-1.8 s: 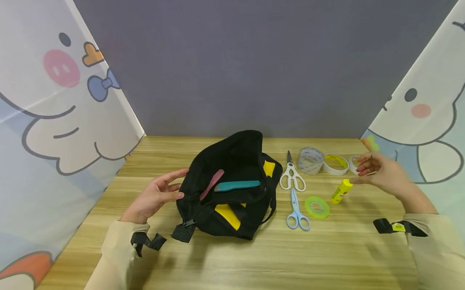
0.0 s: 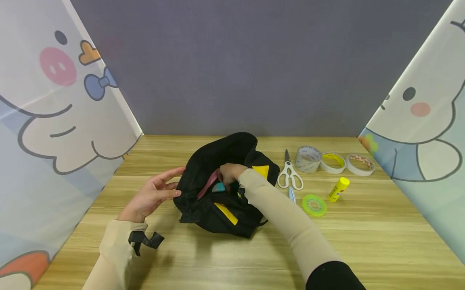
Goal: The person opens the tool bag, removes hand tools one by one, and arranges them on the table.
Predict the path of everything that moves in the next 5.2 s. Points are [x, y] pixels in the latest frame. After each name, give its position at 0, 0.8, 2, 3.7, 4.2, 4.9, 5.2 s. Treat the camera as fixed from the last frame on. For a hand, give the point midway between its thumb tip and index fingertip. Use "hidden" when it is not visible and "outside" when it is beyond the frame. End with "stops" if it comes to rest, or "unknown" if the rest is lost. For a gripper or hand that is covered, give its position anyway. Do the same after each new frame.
teal utility knife: [222, 187] [238, 171] [259, 134] hidden [351, 196] [351, 200] [351, 200]
right hand: [223, 190] [234, 166] [279, 140] unknown

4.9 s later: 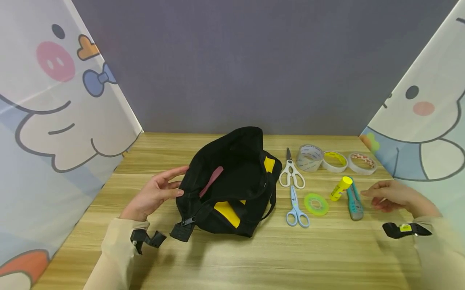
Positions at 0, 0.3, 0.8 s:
right hand: [371, 197] [356, 164] [272, 144]

